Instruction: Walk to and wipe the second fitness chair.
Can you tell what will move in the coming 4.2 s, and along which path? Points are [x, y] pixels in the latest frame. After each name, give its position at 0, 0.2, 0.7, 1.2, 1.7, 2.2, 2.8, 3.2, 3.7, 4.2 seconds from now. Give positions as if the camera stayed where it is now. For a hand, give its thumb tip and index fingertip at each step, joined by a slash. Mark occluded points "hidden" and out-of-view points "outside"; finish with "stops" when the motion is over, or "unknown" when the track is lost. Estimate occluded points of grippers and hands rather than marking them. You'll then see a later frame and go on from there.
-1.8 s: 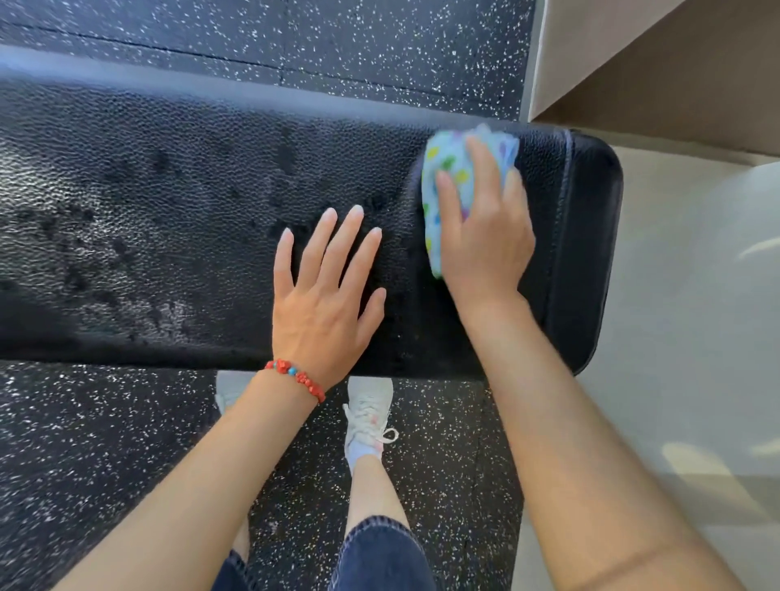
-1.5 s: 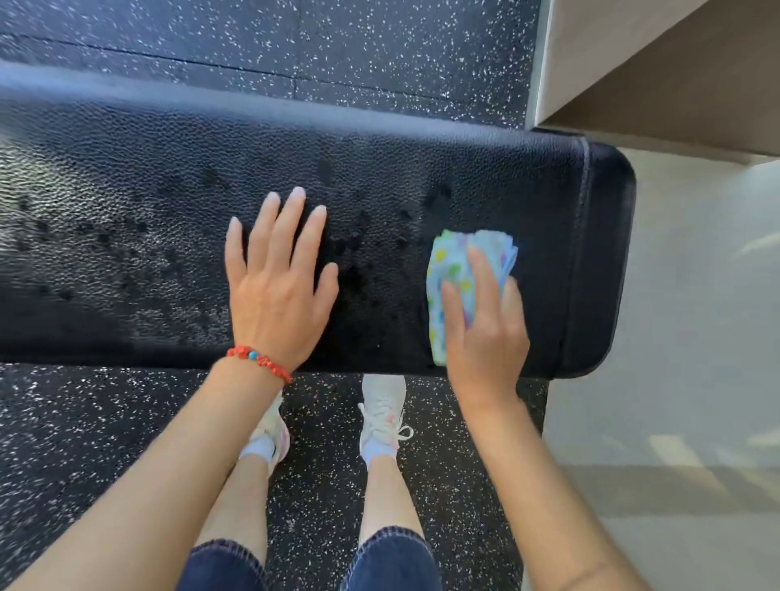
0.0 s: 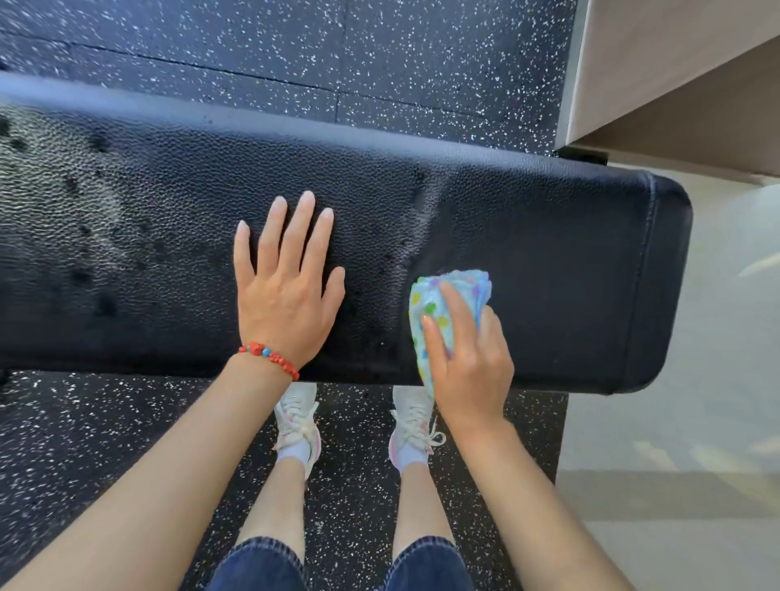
light blue polka-dot cloth: [445, 319] [425, 194] [387, 306] [339, 319] [322, 206] [270, 200] [209, 277] [157, 250] [131, 157] [59, 183]
left hand: [331, 260]/[317, 207] [331, 259]/[318, 208] [269, 262]/[254, 207] [244, 263]/[226, 208] [207, 250]/[183, 194] [175, 252]/[146, 196] [53, 254]/[10, 198] [43, 257]/outside outside outside
right hand: [434, 309]/[449, 285] [410, 181]/[428, 157] [377, 293]/[396, 271] [325, 312]/[346, 282] [303, 202]/[323, 168] [249, 187]/[262, 155] [202, 271]/[199, 235] [141, 248]/[151, 210] [96, 152]/[117, 114] [20, 170]/[41, 131]

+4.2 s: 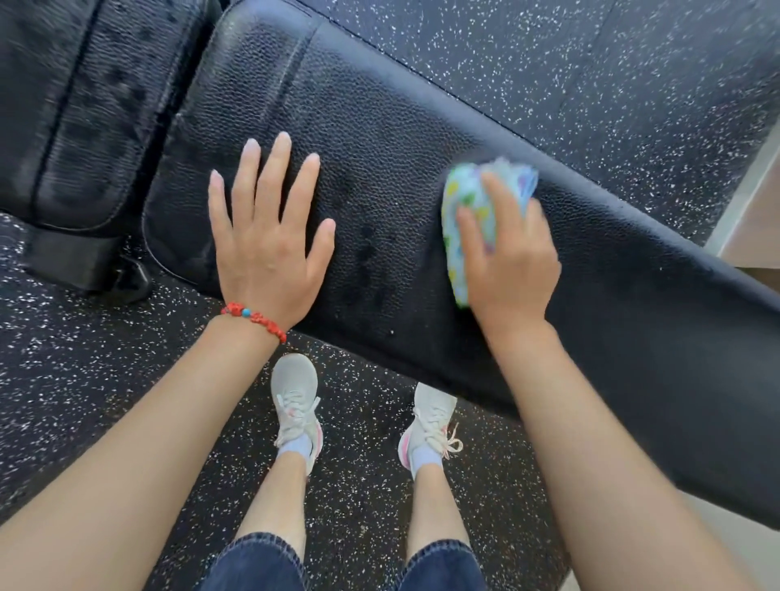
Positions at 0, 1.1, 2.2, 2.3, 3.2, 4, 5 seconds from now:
light blue polka-dot cloth: [483, 219] [336, 280] [305, 114] [306, 106] outside outside outside
left hand: [321, 212]/[302, 154] [224, 185]/[199, 123] [116, 152]/[82, 82] [115, 151]/[83, 81] outside outside outside
right hand: [464, 200]/[488, 173] [315, 272]/[331, 244] [280, 104]/[302, 72] [275, 91]/[298, 56] outside outside outside

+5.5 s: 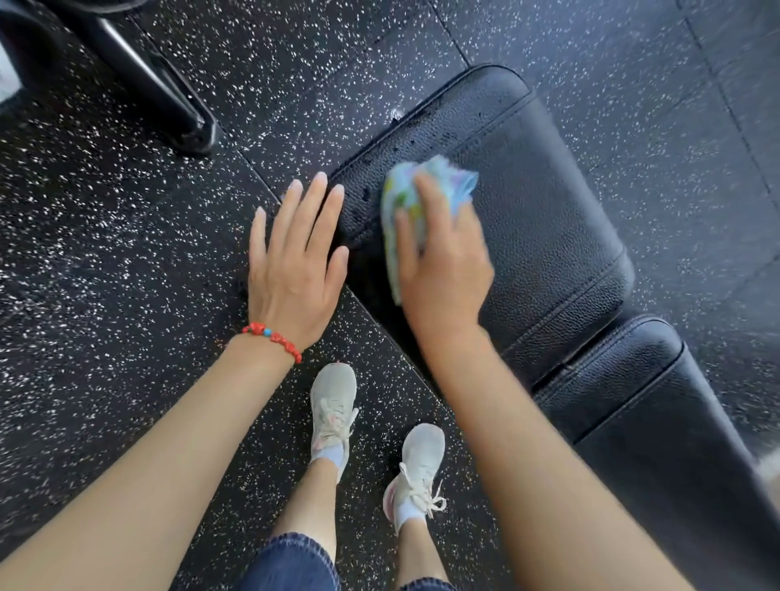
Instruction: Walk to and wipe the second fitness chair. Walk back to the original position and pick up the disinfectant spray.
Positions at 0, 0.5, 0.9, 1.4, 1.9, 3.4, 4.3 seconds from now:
light blue polka-dot cloth: [420, 213] [456, 135] [504, 181] [475, 287] [483, 429] hidden hidden
left hand: [338, 240]/[332, 186] [338, 240]/[329, 187] [388, 248]/[386, 190] [391, 263]/[385, 204] [394, 416]/[379, 349] unknown
right hand: [402, 208]/[420, 178] [441, 114]/[459, 86] [497, 163]/[515, 133] [460, 280]/[474, 251] [471, 413]/[481, 368] unknown

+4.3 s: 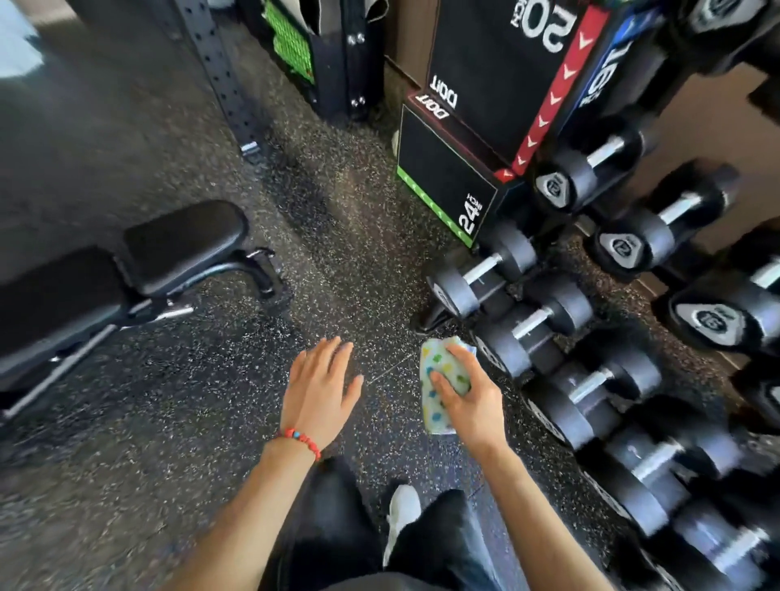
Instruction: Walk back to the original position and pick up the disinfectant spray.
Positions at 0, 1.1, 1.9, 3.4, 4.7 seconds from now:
light blue polka-dot cloth: [445, 384] [411, 103] [462, 12] outside [443, 49]
small clear spray bottle: hidden outside outside outside [454, 24]
left hand: [358, 373]/[344, 357] [360, 95]/[353, 99] outside outside outside/[462, 19]
right hand: [432, 373]/[443, 345] [406, 92]/[416, 86] [461, 5]/outside outside [449, 49]/[463, 48]

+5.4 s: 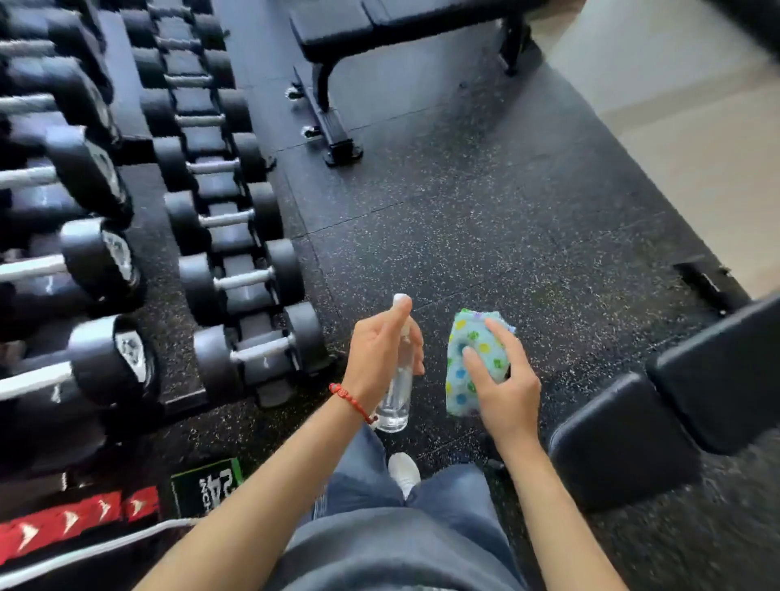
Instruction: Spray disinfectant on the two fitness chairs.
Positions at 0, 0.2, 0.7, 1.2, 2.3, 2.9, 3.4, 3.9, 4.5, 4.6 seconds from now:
light blue polka-dot cloth: [475, 359] [499, 355] [593, 371] [720, 365] [675, 430] [717, 425] outside outside outside outside
small clear spray bottle: [396, 366] [426, 321] [552, 299] [738, 264] outside outside outside outside outside outside
left hand: [409, 297]/[420, 345] [446, 267]/[452, 326] [576, 283]/[553, 323] [753, 270]/[711, 297] outside/[738, 370] outside/[754, 344] outside outside outside outside
right hand: [464, 351]/[482, 322] [493, 343]/[516, 323] [589, 359]/[626, 351] [719, 355]/[752, 354] [688, 434]/[712, 467] [729, 424]/[762, 455] outside outside outside outside

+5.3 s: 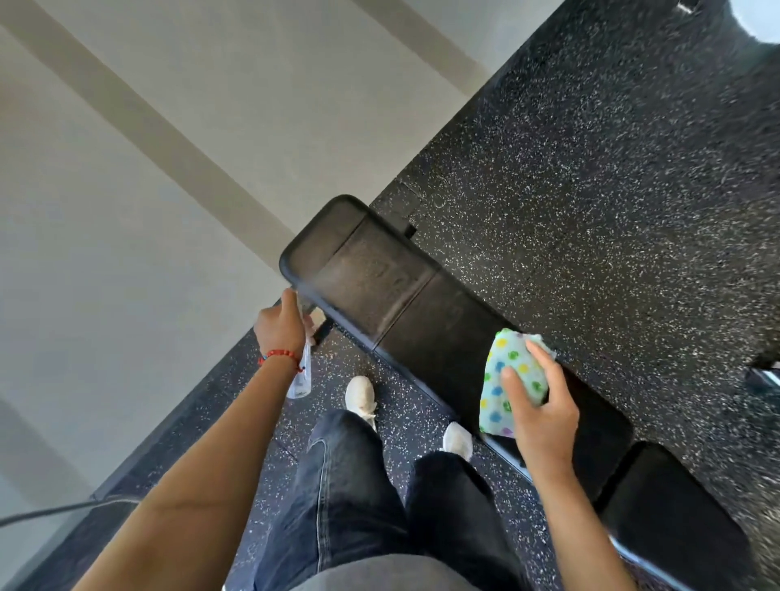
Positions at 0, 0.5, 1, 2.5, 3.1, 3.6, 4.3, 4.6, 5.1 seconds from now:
light blue polka-dot cloth: [512, 380] [496, 368] [463, 425] outside outside outside outside outside outside
small clear spray bottle: [299, 350] [290, 377] [309, 520] outside outside outside outside outside outside
left hand: [287, 291]/[303, 323] [265, 307]/[280, 346] [244, 473]/[296, 481] outside outside outside outside outside outside
right hand: [506, 371]/[523, 343] [487, 358]/[497, 328] [450, 422]/[442, 386] outside outside outside outside outside outside

